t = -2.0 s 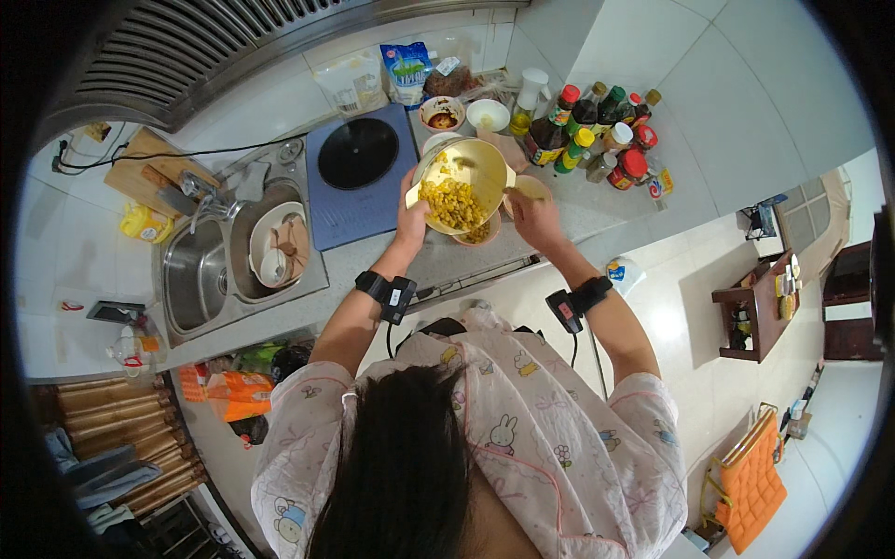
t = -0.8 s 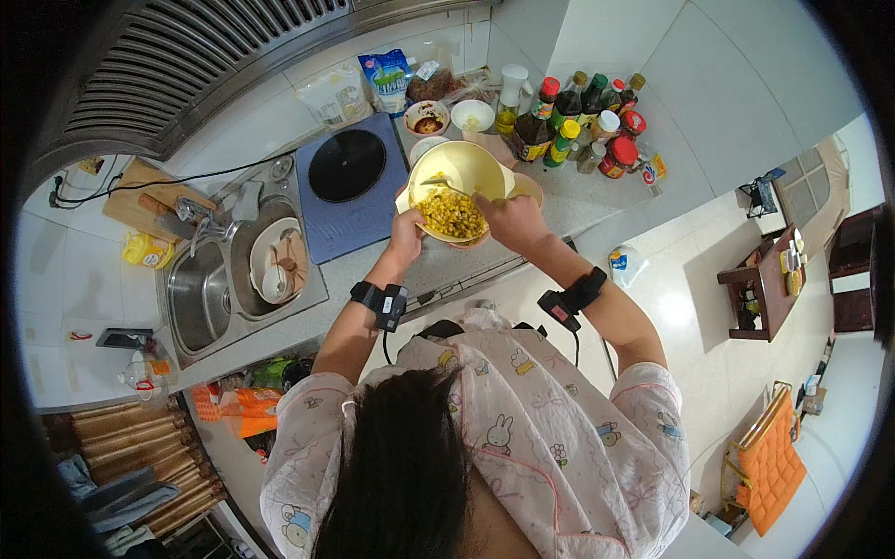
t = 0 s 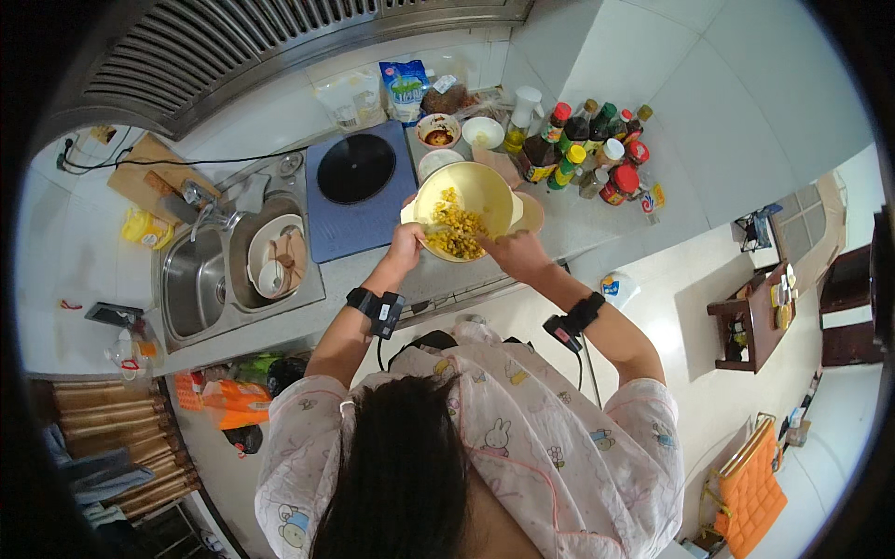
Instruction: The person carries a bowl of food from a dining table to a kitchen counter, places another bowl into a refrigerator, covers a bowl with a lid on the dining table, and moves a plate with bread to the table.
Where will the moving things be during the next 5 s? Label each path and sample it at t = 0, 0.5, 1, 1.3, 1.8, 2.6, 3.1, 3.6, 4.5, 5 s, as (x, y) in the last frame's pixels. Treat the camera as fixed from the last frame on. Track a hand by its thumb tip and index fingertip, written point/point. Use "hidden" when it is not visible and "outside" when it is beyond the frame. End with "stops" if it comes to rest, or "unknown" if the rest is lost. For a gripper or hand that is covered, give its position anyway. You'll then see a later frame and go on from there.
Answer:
metal spoon: (450, 232) (469, 237) (474, 234) (474, 232) (474, 212) (480, 217) (481, 234) (485, 225) (461, 170) (465, 204)
left hand: (422, 232)/(429, 201) (427, 229)/(424, 194) (428, 224)/(423, 187) (425, 224)/(420, 187) (426, 221)/(422, 182) (424, 220)/(421, 180) (429, 218)/(428, 180) (428, 220)/(426, 180) (428, 225)/(427, 186) (424, 224)/(424, 188)
right hand: (495, 247)/(484, 237) (508, 247)/(491, 234) (526, 244)/(512, 233) (514, 238)/(504, 227) (518, 231)/(511, 219) (517, 234)/(512, 227) (519, 244)/(510, 233) (518, 242)/(512, 237) (498, 183)/(497, 180) (509, 208)/(508, 206)

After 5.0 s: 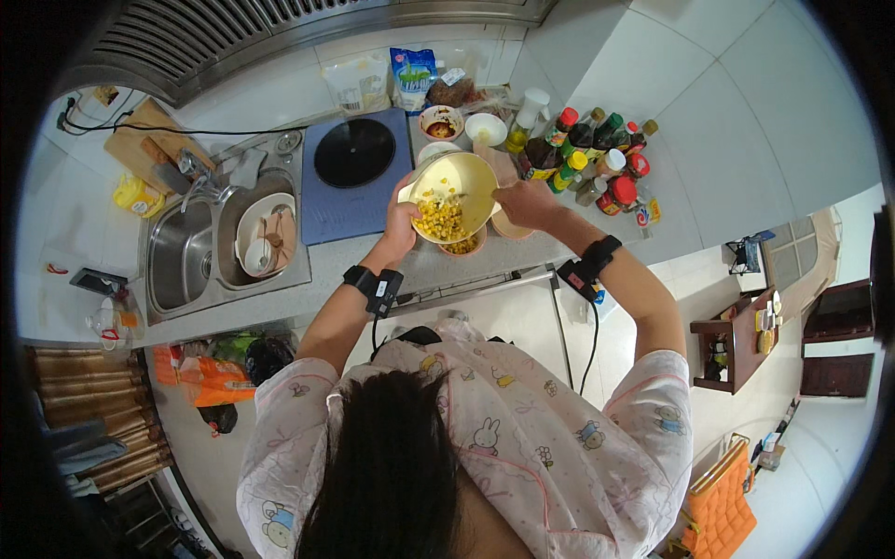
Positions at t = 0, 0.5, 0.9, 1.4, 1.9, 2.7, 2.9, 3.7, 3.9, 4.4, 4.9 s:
metal spoon: (461, 196) (478, 210) (481, 193) (470, 193) (482, 223) (482, 199) (465, 188) (464, 208) (477, 225) (475, 220) (439, 218)
right hand: (505, 203)/(504, 201) (510, 211)/(512, 213) (514, 192)/(511, 194) (507, 199)/(503, 198) (515, 230)/(508, 224) (518, 215)/(512, 209) (499, 206)/(493, 198) (505, 220)/(497, 212) (511, 235)/(503, 228) (512, 241)/(508, 234) (488, 238)/(481, 230)

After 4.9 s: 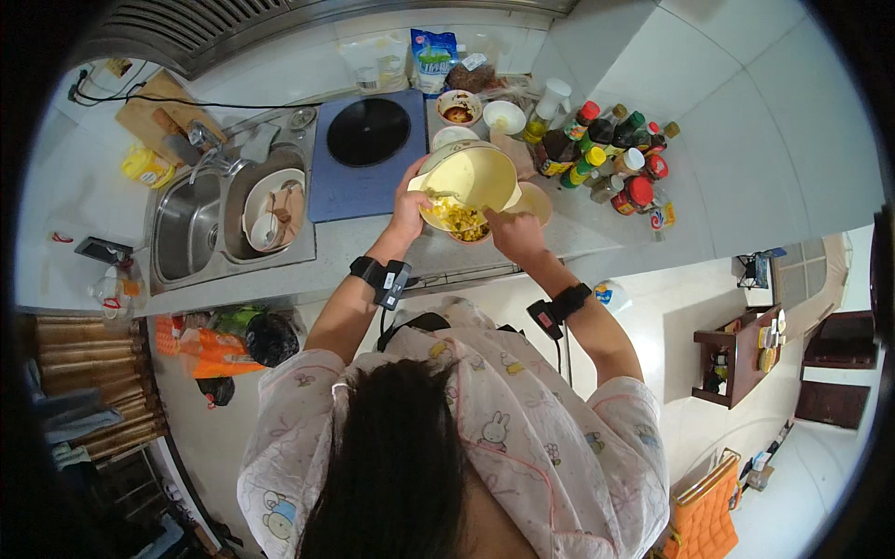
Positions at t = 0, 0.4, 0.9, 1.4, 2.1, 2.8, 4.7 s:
large yellow two-handled bowl: (467, 184) (466, 186) (465, 179) (468, 171) (469, 166) (472, 167) (478, 178)
metal spoon: (450, 198) (453, 201) (454, 196) (479, 200) (478, 195) (477, 187) (529, 210)
left hand: (426, 198)/(433, 159) (431, 192)/(435, 162) (431, 179)/(433, 158) (437, 174)/(433, 148) (441, 169)/(438, 141) (445, 175)/(443, 141) (452, 185)/(448, 151)
right hand: (498, 223)/(491, 214) (489, 229)/(480, 213) (496, 226)/(487, 207) (513, 224)/(497, 203) (522, 227)/(504, 206) (508, 210)/(497, 194) (535, 219)/(527, 212)

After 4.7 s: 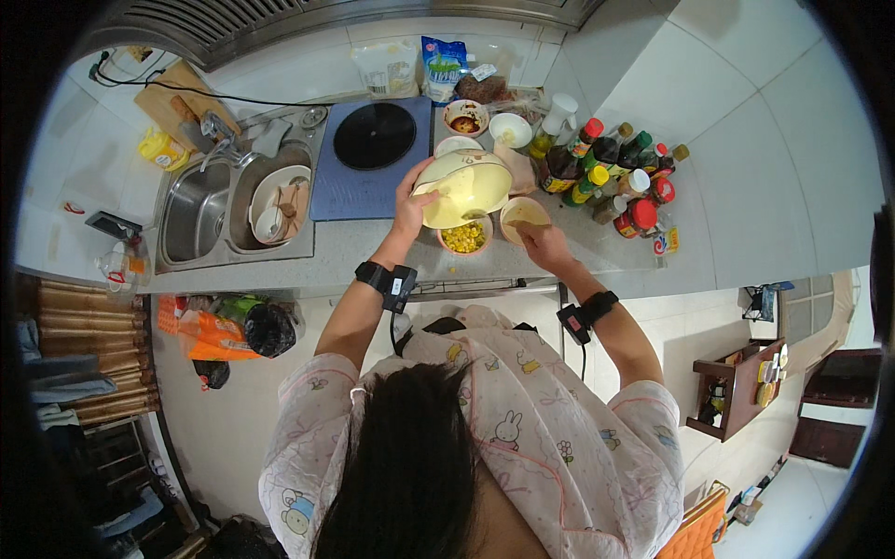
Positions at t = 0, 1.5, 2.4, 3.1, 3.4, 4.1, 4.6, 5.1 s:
large yellow two-handled bowl: (463, 189) (365, 216) (364, 221) (368, 214) (369, 211) (391, 214) (394, 220) (393, 229)
metal spoon: (515, 224) (491, 238) (488, 251) (491, 260) (492, 260) (440, 213) (410, 234) (403, 245)
left hand: (436, 194)/(434, 161) (332, 231)/(342, 222) (331, 234)/(342, 225) (332, 230)/(345, 218) (335, 226)/(347, 215) (354, 222)/(368, 216) (359, 226)/(372, 216) (354, 234)/(370, 226)
right hand: (520, 233)/(513, 225) (501, 247)/(492, 236) (500, 272)/(501, 267) (495, 277)/(498, 277) (495, 276)/(497, 276) (476, 238)/(478, 240) (456, 229)/(455, 250) (523, 235)/(517, 238)

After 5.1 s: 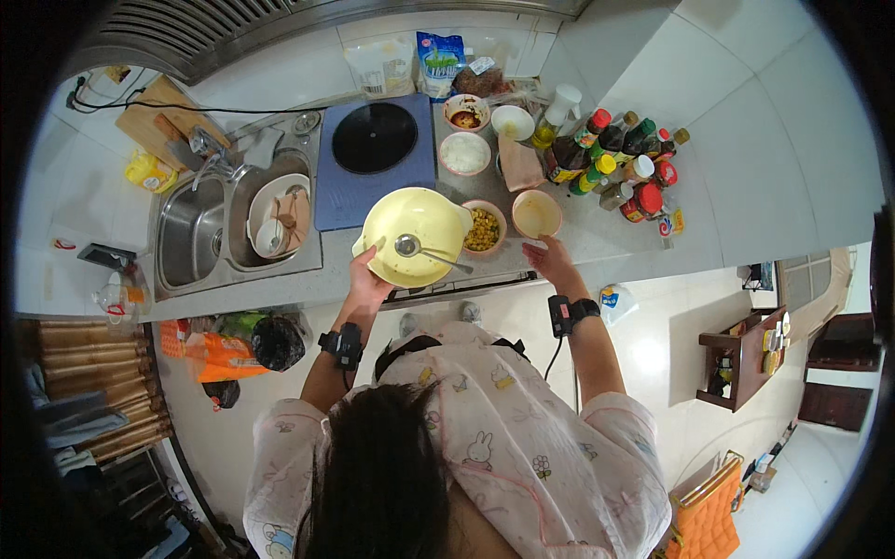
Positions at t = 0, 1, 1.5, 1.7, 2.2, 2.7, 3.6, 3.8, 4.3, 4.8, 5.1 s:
large yellow two-handled bowl: (414, 236) (420, 259) (394, 264) (383, 266) (369, 264) (363, 287) (348, 300) (318, 316) (222, 320) (187, 307) (181, 291)
metal spoon: (425, 253) (447, 284) (425, 296) (406, 299) (391, 294) (390, 312) (375, 319) (343, 329) (240, 328) (197, 312) (191, 293)
small empty pink bowl: (537, 214) (436, 241) (393, 252) (388, 253) (369, 253) (357, 278) (342, 291) (313, 309) (220, 313) (185, 301) (181, 286)
left hand: (374, 246)/(388, 235) (381, 257)/(399, 250) (356, 256)/(374, 250) (348, 252)/(367, 247) (329, 256)/(352, 252) (320, 287)/(340, 278) (313, 312)/(329, 301) (282, 330)/(299, 317) (199, 335)/(211, 322) (167, 319)/(180, 310) (164, 305)/(175, 297)
right hand: (542, 233)/(535, 236) (462, 250)/(457, 236) (412, 265)/(408, 258) (404, 267)/(403, 258) (450, 254)/(450, 255) (457, 274)/(467, 266) (448, 277)/(453, 271) (398, 277)/(400, 276) (236, 244)/(239, 245) (180, 233)/(184, 233) (189, 239)/(193, 248)

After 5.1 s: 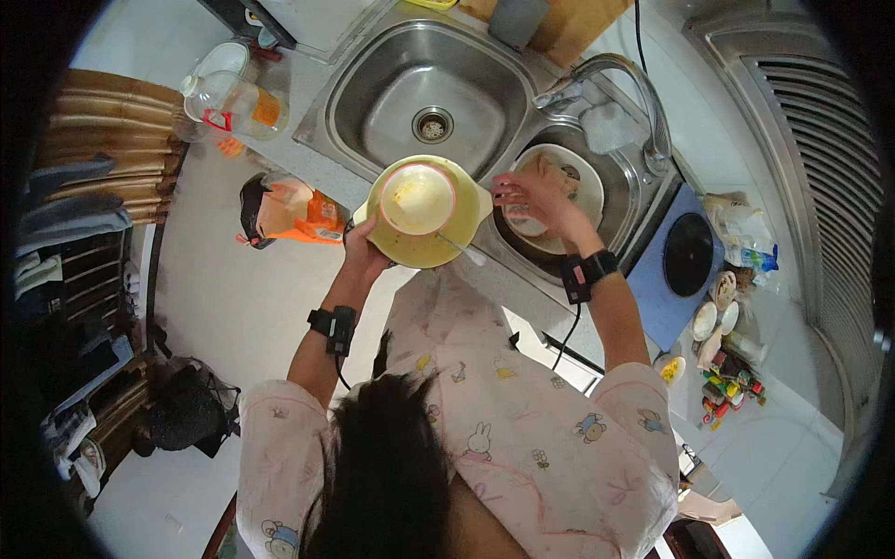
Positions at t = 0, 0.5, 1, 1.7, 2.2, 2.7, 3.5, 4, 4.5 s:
large yellow two-handled bowl: (421, 212) (439, 113) (441, 96) (441, 109) (449, 114) (449, 114) hidden hidden hidden
metal spoon: (453, 243) (475, 134) (464, 109) (466, 121) (482, 111) hidden hidden hidden hidden
small empty pink bowl: (418, 198) (437, 100) (443, 86) (441, 99) (447, 102) (447, 102) hidden hidden hidden
left hand: (373, 211)/(393, 203) (403, 113)/(413, 115) (414, 98)/(416, 99) (416, 105)/(416, 110) (471, 116)/(461, 126) (623, 364)/(614, 362) (659, 489)/(662, 487) (663, 498)/(667, 497) (666, 520)/(670, 519)
right hand: (514, 176)/(498, 183) (496, 95)/(481, 106) (487, 80)/(476, 88) (485, 110)/(481, 113) (524, 126)/(523, 138) (645, 407)/(637, 414) (637, 506)/(632, 509) (644, 520)/(639, 523) (645, 535)/(641, 538)

